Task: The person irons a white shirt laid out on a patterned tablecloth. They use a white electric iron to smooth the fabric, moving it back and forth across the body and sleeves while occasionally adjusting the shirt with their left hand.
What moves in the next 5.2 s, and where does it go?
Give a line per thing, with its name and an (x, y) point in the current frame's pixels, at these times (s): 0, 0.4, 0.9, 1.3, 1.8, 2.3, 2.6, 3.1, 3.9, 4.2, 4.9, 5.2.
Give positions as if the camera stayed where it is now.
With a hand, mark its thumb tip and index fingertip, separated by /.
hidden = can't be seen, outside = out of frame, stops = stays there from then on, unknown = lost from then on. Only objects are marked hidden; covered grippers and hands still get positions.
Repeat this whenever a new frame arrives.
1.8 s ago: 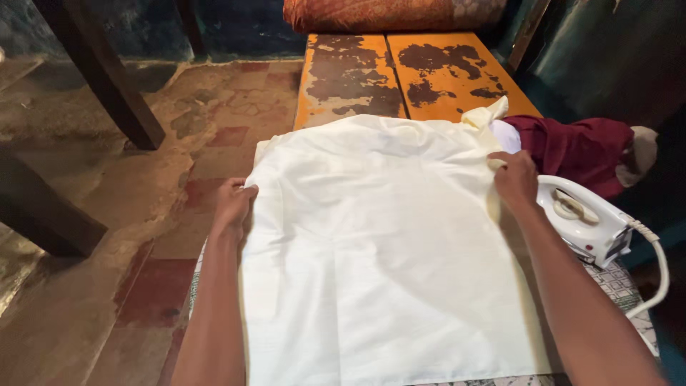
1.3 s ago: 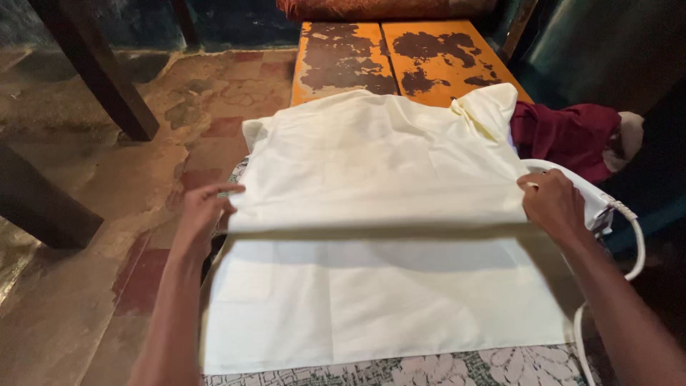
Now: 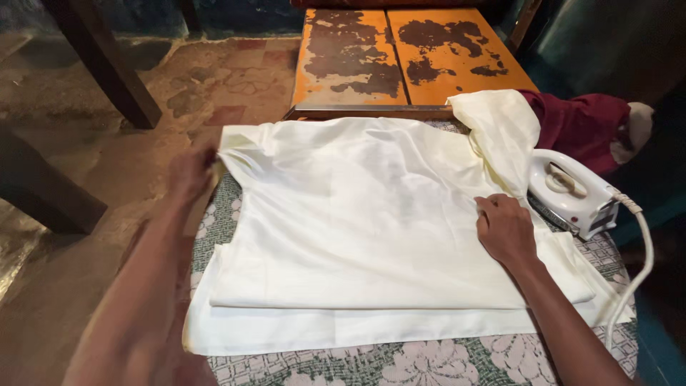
white short-sleeved shirt: (370, 231) (372, 229) (377, 234) (386, 229) (380, 229) (387, 219) (393, 255) (402, 263) (381, 245) (381, 240) (388, 232) (391, 231)
left hand: (214, 160)/(220, 150) (202, 181)/(213, 165) (341, 184)/(329, 156) (341, 183)/(328, 156) (355, 240)/(354, 230) (351, 292)/(349, 277) (339, 350)/(338, 336) (386, 267)/(385, 224) (405, 212)/(393, 179) (407, 212)/(395, 178) (285, 160)/(268, 138) (287, 160)/(271, 139)
right hand: (483, 215)/(477, 203) (481, 215)/(476, 203) (510, 148)/(498, 118) (579, 128)/(588, 127) (506, 294)/(494, 286) (493, 277)/(495, 253) (553, 363)/(558, 368) (475, 264)/(484, 224) (485, 146)/(486, 130) (476, 137)/(481, 122) (490, 132)/(499, 116) (601, 111)/(617, 98)

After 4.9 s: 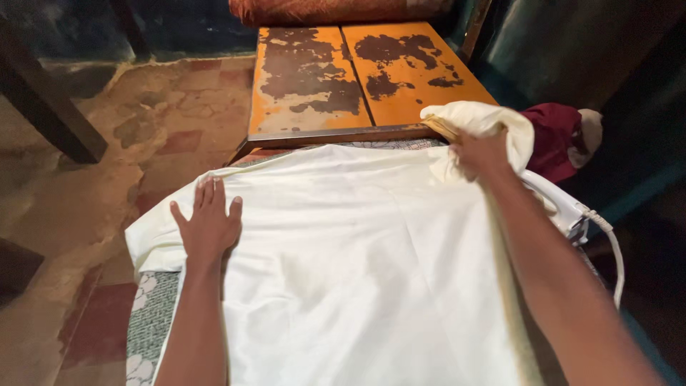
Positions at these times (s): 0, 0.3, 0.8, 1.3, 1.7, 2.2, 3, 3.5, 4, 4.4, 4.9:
white short-sleeved shirt: (359, 268) (362, 268) (363, 276) (373, 287) (358, 274) (349, 264) (357, 261) (351, 271) (352, 270) (346, 270) (353, 277)
white electric iron: (557, 209) (557, 209) (553, 215) outside (498, 284) (495, 289) (495, 289) (512, 260) (498, 271) (493, 237) (475, 242)
left hand: (236, 202)/(215, 179) (239, 201)/(220, 179) (242, 198)/(224, 175) (433, 248)/(440, 215) (427, 158)/(436, 153) (427, 157)/(419, 151) (461, 202)/(471, 176) (432, 224)/(433, 193) (370, 234)/(365, 196) (366, 233)/(362, 197) (311, 183)/(307, 160)
right hand: (454, 150)/(461, 133) (558, 122)/(571, 108) (548, 199)/(546, 177) outside (503, 272)/(504, 236) (495, 213)/(498, 215) (516, 210)/(517, 202) (523, 240)/(526, 207) (504, 247)/(506, 221) (494, 214)/(495, 193) (474, 217)/(473, 195)

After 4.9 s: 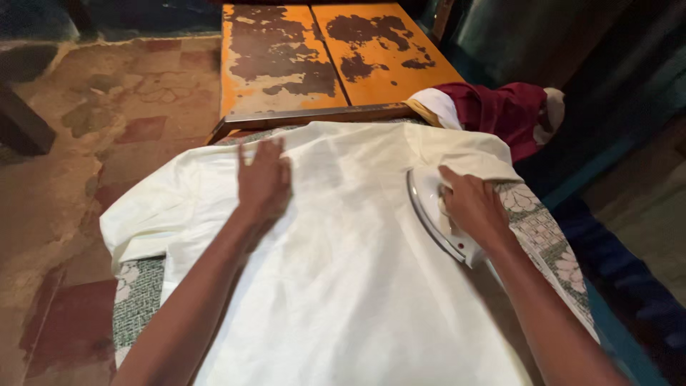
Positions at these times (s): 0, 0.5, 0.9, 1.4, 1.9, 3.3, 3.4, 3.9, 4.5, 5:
white short-sleeved shirt: (332, 252) (330, 252) (332, 248) (335, 249) (335, 249) (326, 248) (327, 249) (330, 246) (326, 243) (323, 241)
white electric iron: (445, 212) (436, 203) (436, 202) (435, 202) (431, 201) (421, 196) stops
left hand: (286, 161)/(281, 138) (154, 185)/(143, 182) (145, 167)/(135, 165) (286, 165)/(279, 132) (317, 131)/(293, 127) (286, 132)/(299, 132) (287, 129)/(299, 129) (290, 128)/(303, 125) (282, 101)/(287, 101) (287, 103)/(284, 114)
right hand: (444, 187)/(443, 168) (436, 184)/(433, 160) (436, 189)/(432, 160) (439, 183)/(436, 160) (438, 183)/(432, 155) (417, 175)/(414, 154) stops

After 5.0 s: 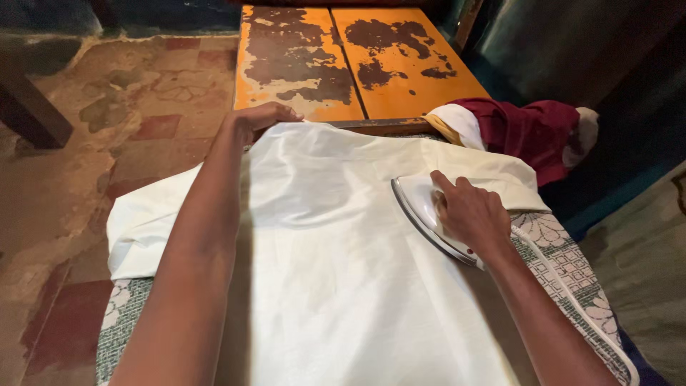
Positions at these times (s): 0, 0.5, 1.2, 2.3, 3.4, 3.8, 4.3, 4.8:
white short-sleeved shirt: (332, 263) (333, 261) (339, 260) (325, 259) (329, 260) (327, 256) (330, 254) (345, 253)
white electric iron: (437, 219) (438, 218) (444, 212) (440, 214) (441, 196) (431, 176) (430, 183) (431, 178)
left hand: (303, 116)/(299, 127) (307, 98)/(302, 121) (345, 175)/(344, 145) (342, 124)/(337, 118) (341, 132)/(344, 123) (366, 159)/(369, 130) (363, 164)/(360, 149) (350, 161)/(343, 141)
right hand: (439, 199)/(437, 177) (438, 197)/(437, 175) (443, 191)/(441, 169) (437, 195)/(436, 172) (444, 176)/(446, 165) (424, 145)/(432, 142) (427, 160)/(432, 156) (425, 151)/(430, 147)

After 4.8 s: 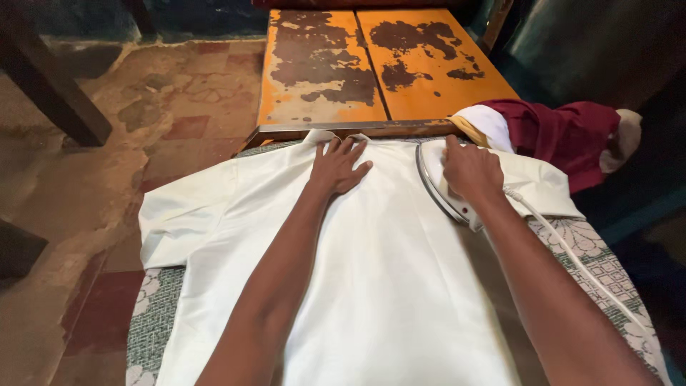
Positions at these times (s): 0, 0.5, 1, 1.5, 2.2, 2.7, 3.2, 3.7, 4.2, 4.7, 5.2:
white short-sleeved shirt: (359, 257) (347, 259) (341, 261) (343, 259) (359, 258) (362, 256) (361, 253) (359, 252) (349, 256) (352, 254) (359, 255)
white electric iron: (450, 182) (445, 183) (432, 177) (428, 179) (419, 174) (414, 174) (416, 173) (413, 168) (407, 171) (407, 172) (409, 176)
left hand: (367, 164)/(359, 143) (367, 164)/(354, 137) (379, 175)/(376, 149) (383, 157)/(380, 139) (326, 159)/(319, 143) (321, 163)/(308, 142) (345, 158)/(343, 135) (359, 160)/(355, 133) (360, 162)/(354, 144) (366, 160)/(361, 146) (356, 166)/(345, 147)
right hand: (444, 155)/(450, 151) (445, 154)/(450, 150) (426, 147)/(430, 141) (423, 158)/(428, 148) (415, 144)/(421, 135) (416, 146)/(421, 138) (414, 146)/(419, 137) (411, 144)/(417, 134) (404, 146)/(406, 132) (404, 151)/(411, 141) (410, 152)/(414, 142)

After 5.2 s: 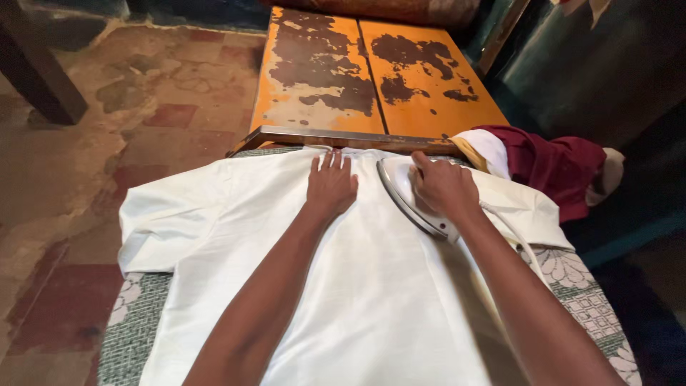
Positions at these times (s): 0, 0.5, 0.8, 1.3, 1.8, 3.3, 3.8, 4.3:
white short-sleeved shirt: (348, 268) (351, 266) (344, 265) (342, 272) (334, 273) (347, 328) stops
white electric iron: (418, 197) (426, 208) (427, 208) (417, 206) (436, 208) (548, 369) (567, 366) (567, 366)
left hand: (354, 178)/(344, 157) (348, 173)/(338, 148) (342, 166)/(335, 145) (354, 170)/(335, 148) (360, 173)/(349, 152) (418, 328)/(423, 309) outside outside
right hand: (413, 170)/(416, 161) (426, 181)/(427, 166) (424, 182)/(427, 170) (412, 177)/(414, 164) (428, 181)/(431, 165) (499, 279)/(510, 242) (364, 332)/(356, 297) (322, 384)/(305, 346)

